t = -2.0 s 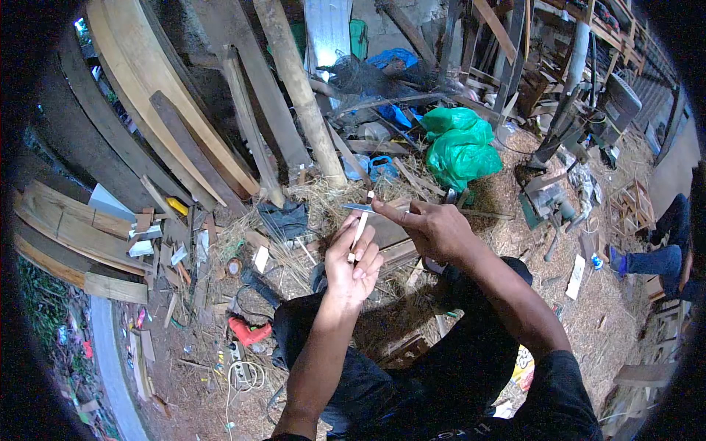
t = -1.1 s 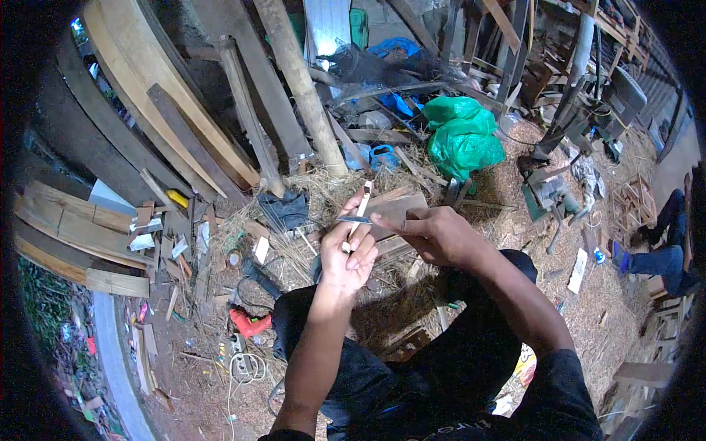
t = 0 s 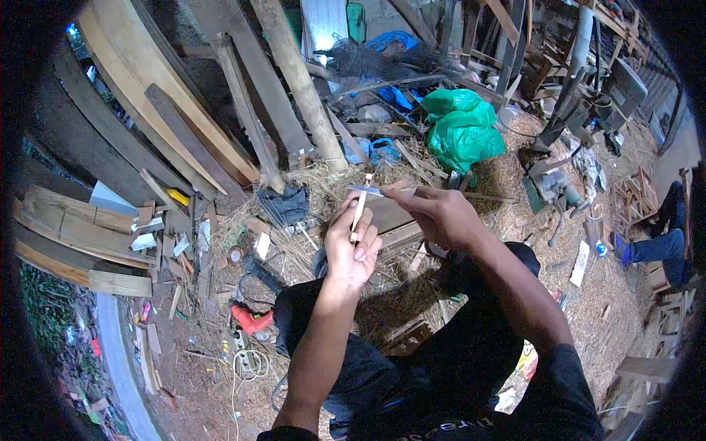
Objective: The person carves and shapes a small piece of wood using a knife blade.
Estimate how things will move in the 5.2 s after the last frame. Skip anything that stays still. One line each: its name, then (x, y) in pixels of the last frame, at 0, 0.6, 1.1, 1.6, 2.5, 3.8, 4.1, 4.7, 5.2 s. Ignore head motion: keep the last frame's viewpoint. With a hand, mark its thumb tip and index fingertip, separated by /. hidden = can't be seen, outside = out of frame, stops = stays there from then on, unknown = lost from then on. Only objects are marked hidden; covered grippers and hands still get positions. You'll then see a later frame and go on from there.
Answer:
small pale carved wood piece: (360, 208) (355, 214) (361, 211) (362, 199) (373, 187) (363, 192) (377, 229) (376, 221) (375, 220)
knife with narrow steel blade: (374, 191) (374, 194) (371, 183) (389, 171) (392, 175) (415, 165) (425, 210) (407, 234) (400, 232)
left hand: (355, 207)/(362, 192) (346, 207)/(360, 191) (351, 200)/(360, 181) (358, 189)/(369, 167) (369, 201)/(371, 180) (363, 200)/(369, 197) (374, 228)/(373, 228) (372, 216)/(371, 216) (372, 215)/(370, 214)
right hand: (417, 219)/(389, 191) (401, 220)/(383, 196) (408, 214)/(390, 190) (413, 193)/(400, 174) (407, 213)/(401, 193) (421, 188)/(423, 184) (428, 234)/(430, 228) (423, 239)/(428, 235) (416, 237)/(420, 232)

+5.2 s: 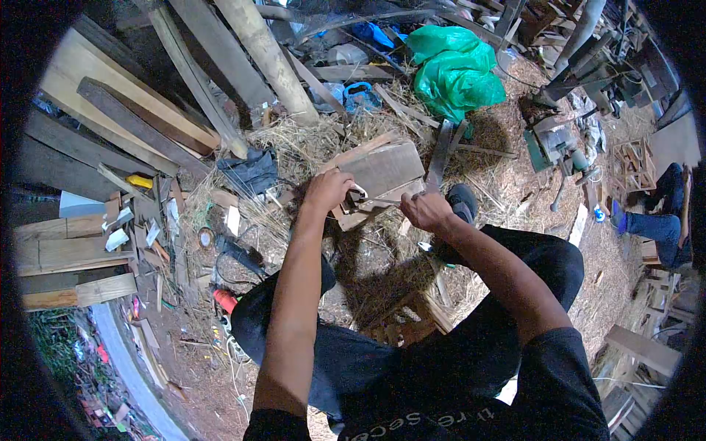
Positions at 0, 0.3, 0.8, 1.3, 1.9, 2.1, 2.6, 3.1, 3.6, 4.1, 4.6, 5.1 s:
small pale carved wood piece: (355, 189) (355, 188) (355, 186) (356, 186) (355, 186) (355, 185) (356, 186) (336, 142) (337, 180) (310, 170) (312, 171) (305, 163)
knife with narrow steel blade: (387, 202) (386, 201) (385, 200) (383, 200) (371, 197) (371, 196) (397, 194) (377, 107) (388, 126) (364, 108) (334, 144) (346, 132)
left hand: (351, 183)/(349, 182) (351, 183)/(350, 182) (351, 182)/(351, 183) (351, 181)/(352, 180) (348, 182)/(350, 182) (349, 182)/(352, 182) (350, 182)/(351, 182) (325, 155)/(325, 145) (326, 187)/(338, 171) (293, 160)/(318, 162) (298, 165)/(318, 167) (285, 159)/(308, 160)
right hand: (407, 208)/(411, 200) (408, 210)/(406, 199) (403, 206)/(403, 197) (400, 204)/(400, 197) (387, 200)/(388, 195) (385, 196)/(384, 191) (414, 192)/(421, 188) (372, 136)/(385, 118) (376, 149)/(372, 126) (366, 145)/(367, 142) (360, 184)/(363, 185) (372, 168)/(380, 177)

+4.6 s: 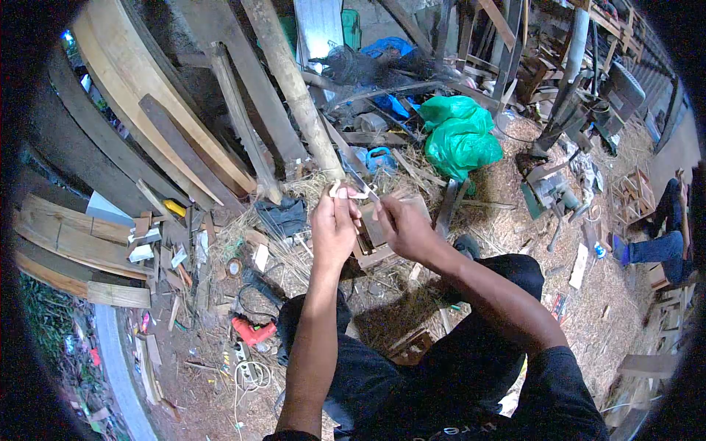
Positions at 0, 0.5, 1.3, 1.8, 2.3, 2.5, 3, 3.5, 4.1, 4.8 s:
small pale carved wood piece: (350, 195) (346, 190) (355, 186) (362, 186) (366, 194) (375, 200) (378, 228) (378, 243) (378, 227) (378, 228)
knife with narrow steel blade: (363, 183) (371, 175) (395, 162) (401, 157) (397, 164) (409, 182) (404, 238) (400, 232) (394, 238) (393, 231)
left hand: (342, 190)/(353, 194) (335, 185)/(347, 190) (332, 180)/(353, 182) (323, 179)/(344, 175) (344, 182)/(354, 185) (368, 191)/(363, 192) (379, 221)/(372, 223) (377, 231)/(370, 235) (375, 220)/(366, 225) (374, 221)/(370, 229)
right hand: (379, 210)/(380, 213) (387, 198)/(392, 206) (388, 185)/(387, 185) (392, 180)/(389, 185) (392, 185)/(395, 195) (410, 203)/(413, 200) (410, 253)/(413, 249) (408, 248)/(412, 248) (401, 250)/(404, 248) (400, 245)/(401, 246)

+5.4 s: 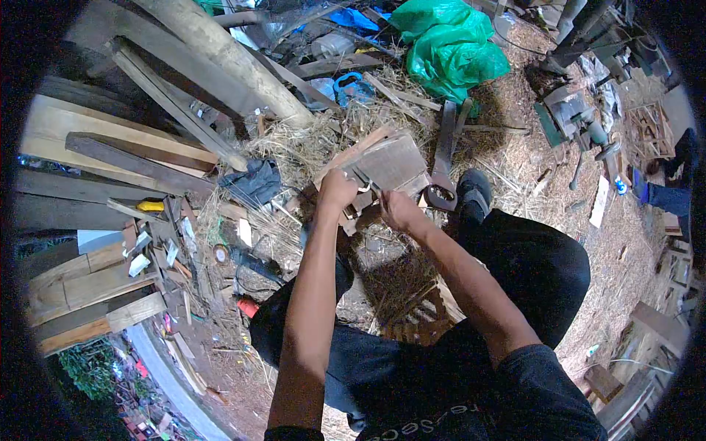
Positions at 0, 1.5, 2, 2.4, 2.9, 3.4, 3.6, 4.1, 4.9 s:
small pale carved wood piece: (359, 189) (353, 203) (353, 203) (357, 200) stops
knife with narrow steel blade: (370, 184) (380, 207) (378, 204) (372, 205) (366, 193) stops
left hand: (352, 180)/(346, 184) (351, 202)/(345, 207) (355, 204)/(344, 211) (354, 204)/(345, 208) (352, 204)/(345, 205) (348, 205)/(343, 207) (351, 202)/(344, 209) (348, 205)/(344, 205) (349, 204)/(344, 201)
right hand: (379, 198)/(383, 201) (385, 215)/(392, 214) (384, 214)/(391, 213) (382, 216)/(385, 211) (381, 215)/(382, 211) stops

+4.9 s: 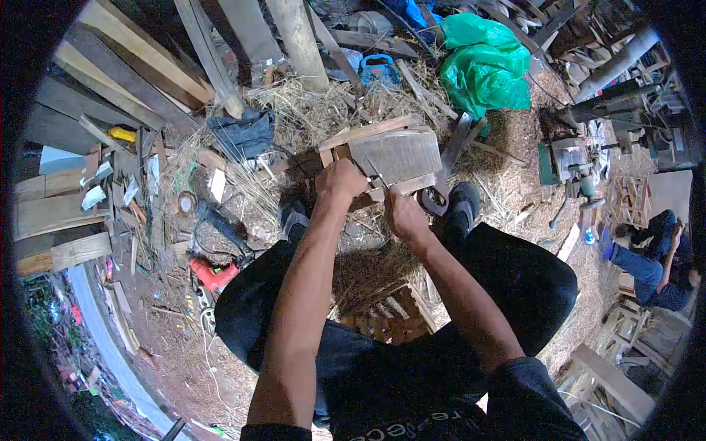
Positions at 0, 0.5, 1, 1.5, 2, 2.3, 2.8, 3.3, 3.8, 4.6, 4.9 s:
left hand: (357, 181)/(350, 177) (357, 181)/(349, 177) (355, 181)/(349, 178) (361, 182)/(352, 178) (361, 177)/(352, 175) (364, 175)/(354, 170) (368, 176)/(354, 173) (364, 182)/(358, 181) (373, 194)/(366, 202) (372, 193)/(368, 199) (377, 193)/(374, 200)
right hand: (389, 196)/(393, 197) (385, 197)/(389, 193) (383, 198)/(386, 197) (389, 197)/(393, 201) (385, 198)/(388, 194) (388, 200)/(389, 194) (382, 199)/(384, 200) (386, 203)/(392, 197) (400, 207)/(404, 202) stops

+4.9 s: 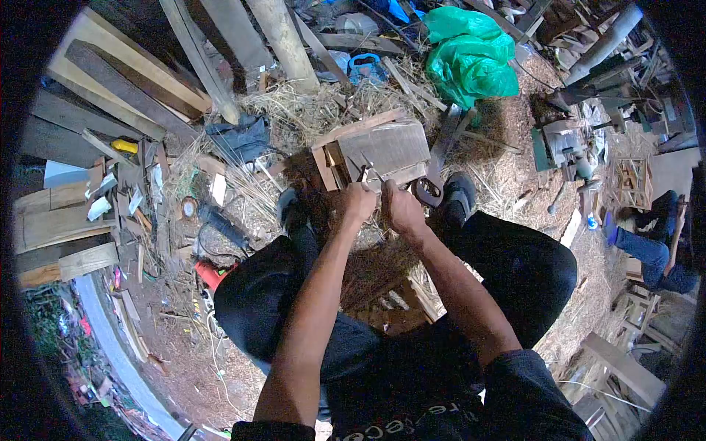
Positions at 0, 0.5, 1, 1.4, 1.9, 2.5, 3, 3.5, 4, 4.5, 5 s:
small pale carved wood piece: (364, 176) (362, 176) (364, 174) (363, 175) (364, 174) (363, 173) (364, 173) (364, 172) (367, 123) (340, 89) (324, 124)
knife with narrow steel blade: (376, 171) (368, 170) (371, 166) (367, 167) (371, 165) (363, 163) (372, 166) (379, 158) (400, 86) (447, 34) (339, 80)
left hand: (368, 185)/(366, 192) (368, 192)/(362, 195) (372, 189)/(361, 193) (365, 192)/(359, 193) (368, 192)/(362, 194) (369, 189)/(361, 191) (371, 188)/(360, 187) (362, 188)/(358, 191) (365, 140)/(359, 139) (343, 127)/(334, 80) (321, 110)/(332, 75)
right hand: (388, 196)/(392, 189) (381, 193)/(384, 189) (383, 188)/(386, 184) (377, 188)/(381, 181) (382, 189)/(385, 183) (376, 188)/(376, 179) (384, 187)/(388, 183) (383, 171)/(386, 175) (380, 108)/(381, 105) (482, 75)/(451, 54) (392, 112)/(385, 82)

